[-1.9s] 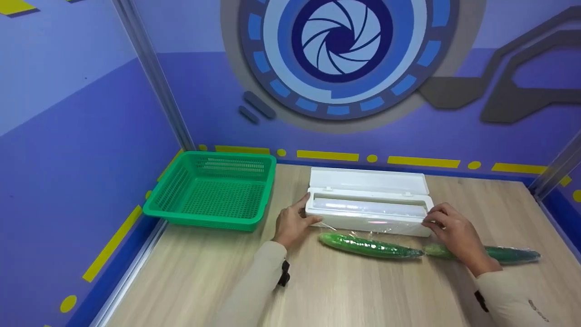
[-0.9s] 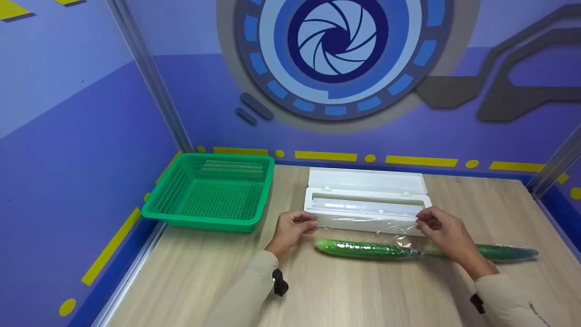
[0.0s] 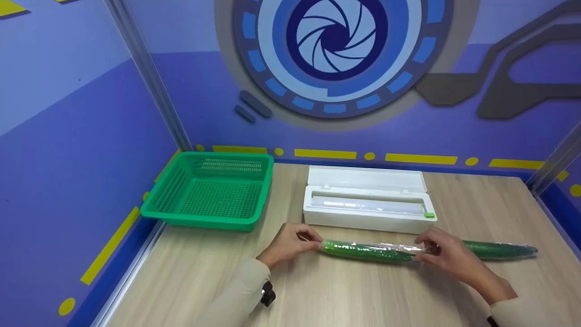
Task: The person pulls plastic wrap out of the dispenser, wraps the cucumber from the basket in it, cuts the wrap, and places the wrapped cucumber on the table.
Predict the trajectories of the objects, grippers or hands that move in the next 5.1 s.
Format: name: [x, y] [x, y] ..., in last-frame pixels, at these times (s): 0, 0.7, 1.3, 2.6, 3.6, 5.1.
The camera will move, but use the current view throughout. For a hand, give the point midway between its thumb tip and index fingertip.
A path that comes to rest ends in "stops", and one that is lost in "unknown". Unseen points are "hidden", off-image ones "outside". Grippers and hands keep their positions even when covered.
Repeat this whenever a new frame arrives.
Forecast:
green cucumber: [369, 253] [371, 268] [366, 280] [366, 263] [364, 259] [361, 255]
clear plastic wrap sheet: [370, 249] [370, 270] [363, 283] [367, 259] [364, 259] [361, 255]
left hand: [325, 246] [328, 257] [329, 251] [332, 256] stops
right hand: [417, 253] [413, 271] [399, 296] [409, 273] [412, 273] [405, 265]

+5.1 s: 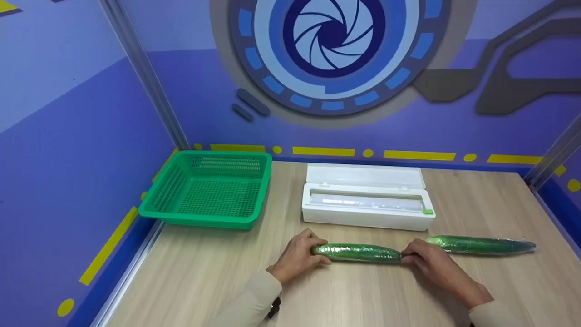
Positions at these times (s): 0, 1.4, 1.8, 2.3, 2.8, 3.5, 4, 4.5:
green cucumber: [360, 253] [365, 255] [365, 254] [366, 254] [365, 252] [370, 253] [388, 258] [412, 264]
clear plastic wrap sheet: [360, 253] [365, 255] [365, 254] [366, 254] [365, 252] [370, 253] [388, 258] [412, 264]
left hand: [332, 254] [325, 248] [326, 251] [326, 247] [326, 247] [329, 248] [345, 257] [369, 265]
right hand: [403, 262] [410, 262] [414, 265] [412, 268] [413, 264] [418, 263] [436, 267] [463, 270]

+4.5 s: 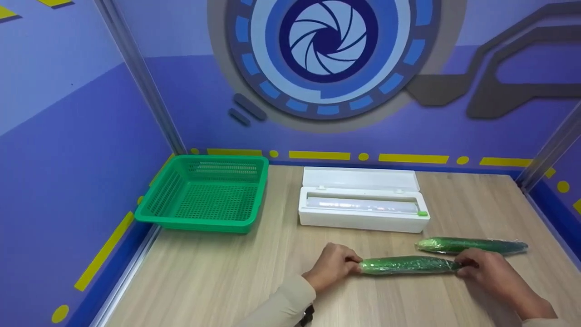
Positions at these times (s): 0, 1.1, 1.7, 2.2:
green cucumber: [408, 265] [448, 270] [461, 268] [473, 269]
clear plastic wrap sheet: [408, 265] [448, 270] [461, 268] [473, 269]
left hand: [366, 267] [406, 276] [416, 271] [430, 271]
right hand: [457, 271] [499, 270] [514, 271] [529, 270]

